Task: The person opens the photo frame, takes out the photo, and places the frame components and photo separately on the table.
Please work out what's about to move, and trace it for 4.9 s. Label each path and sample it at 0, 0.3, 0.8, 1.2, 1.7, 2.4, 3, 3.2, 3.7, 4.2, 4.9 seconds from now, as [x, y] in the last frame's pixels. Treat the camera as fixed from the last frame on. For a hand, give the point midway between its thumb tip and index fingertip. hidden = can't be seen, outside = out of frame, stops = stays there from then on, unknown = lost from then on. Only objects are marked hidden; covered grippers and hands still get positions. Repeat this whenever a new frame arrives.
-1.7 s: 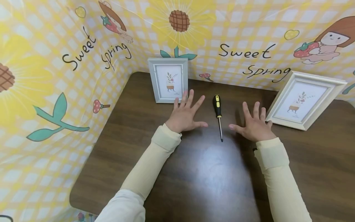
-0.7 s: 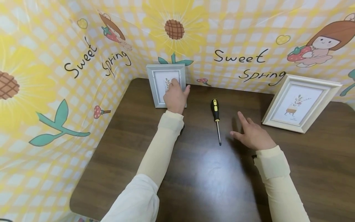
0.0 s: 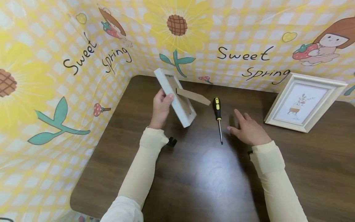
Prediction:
pale blue-gray photo frame: [175, 97] [177, 111] [177, 117] [186, 121] [193, 124] [206, 132] [206, 132] stops
black and yellow screwdriver: [219, 116] [219, 116] [221, 117] [229, 111] [246, 110] [226, 120] [224, 124] [224, 125] [223, 128] [218, 126] [202, 119]
left hand: [169, 93] [161, 103] [161, 109] [169, 117] [177, 116] [187, 122] [188, 129] [188, 129] unknown
right hand: [225, 118] [216, 110] [212, 110] [228, 101] [247, 97] [230, 111] [230, 115] [230, 117] [223, 124] [213, 122] [189, 119]

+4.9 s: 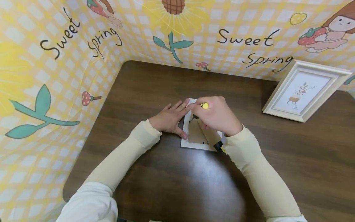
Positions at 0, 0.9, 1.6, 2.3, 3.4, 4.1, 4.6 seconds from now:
pale blue-gray photo frame: [201, 125] [206, 122] [213, 124] [214, 131] hidden [214, 128] [213, 128]
black and yellow screwdriver: [200, 111] [230, 113] [228, 121] [227, 130] [225, 125] [208, 114] [209, 116]
left hand: [185, 120] [187, 120] [192, 115] [188, 118] unknown
right hand: [186, 111] [228, 110] [226, 121] [223, 131] [221, 126] [200, 111] [202, 113]

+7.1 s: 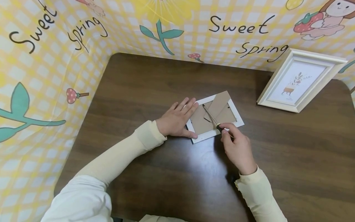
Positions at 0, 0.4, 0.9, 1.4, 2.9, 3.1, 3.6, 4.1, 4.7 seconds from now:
pale blue-gray photo frame: [213, 117] [213, 118] hidden hidden [216, 116] [218, 121] [222, 124] [226, 124] hidden
black and yellow screwdriver: [219, 127] [222, 125] [218, 113] [215, 105] [236, 124] [234, 125] [229, 129] [230, 129] [232, 122]
right hand: [216, 127] [214, 124] [214, 115] [211, 103] [228, 125] [227, 126] [221, 130] [222, 132] [226, 122]

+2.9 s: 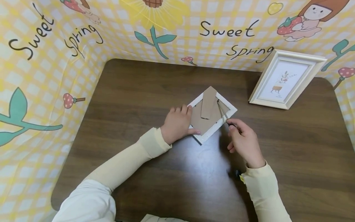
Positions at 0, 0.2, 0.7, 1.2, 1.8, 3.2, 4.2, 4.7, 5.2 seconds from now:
pale blue-gray photo frame: [210, 116] [212, 120] [216, 123] [220, 123] hidden [220, 122] [202, 113] [200, 112] [206, 109]
black and yellow screwdriver: [229, 121] [227, 123] [222, 127] [223, 127] [224, 120] [252, 114] [260, 130] [261, 133] [261, 133]
left hand: [188, 121] [190, 127] [198, 139] [200, 110] unknown
right hand: [221, 123] [220, 124] [215, 129] [216, 130] [220, 120] [247, 111] [255, 132] [216, 112] [221, 105]

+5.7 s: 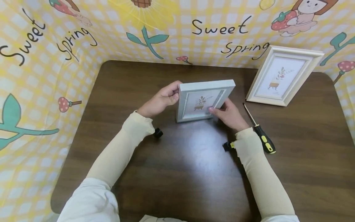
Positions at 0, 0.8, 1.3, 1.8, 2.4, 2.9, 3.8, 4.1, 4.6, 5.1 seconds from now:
pale blue-gray photo frame: [204, 102] [193, 93] [192, 96] [184, 92] [163, 90] [166, 92] stops
left hand: [179, 93] [165, 79] [165, 80] [158, 77] [144, 89] [147, 91] [147, 94] [148, 93] [151, 90] [151, 91]
right hand: [205, 103] [204, 107] [201, 105] [190, 98] [167, 96] [171, 97] [172, 101] [173, 100] [173, 97] [171, 87]

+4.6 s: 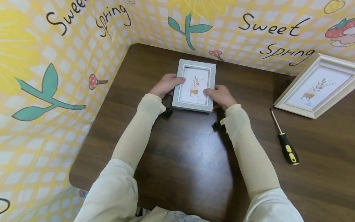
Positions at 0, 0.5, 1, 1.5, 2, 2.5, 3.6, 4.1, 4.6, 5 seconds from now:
left hand: [179, 81] [178, 82] [180, 82] [176, 81] [173, 80] [173, 82] [176, 77] [177, 73] [181, 71] [180, 72]
right hand: [199, 91] [200, 81] [200, 79] [201, 86] [202, 87] [200, 87] [199, 81] [199, 82] [204, 80] [204, 83]

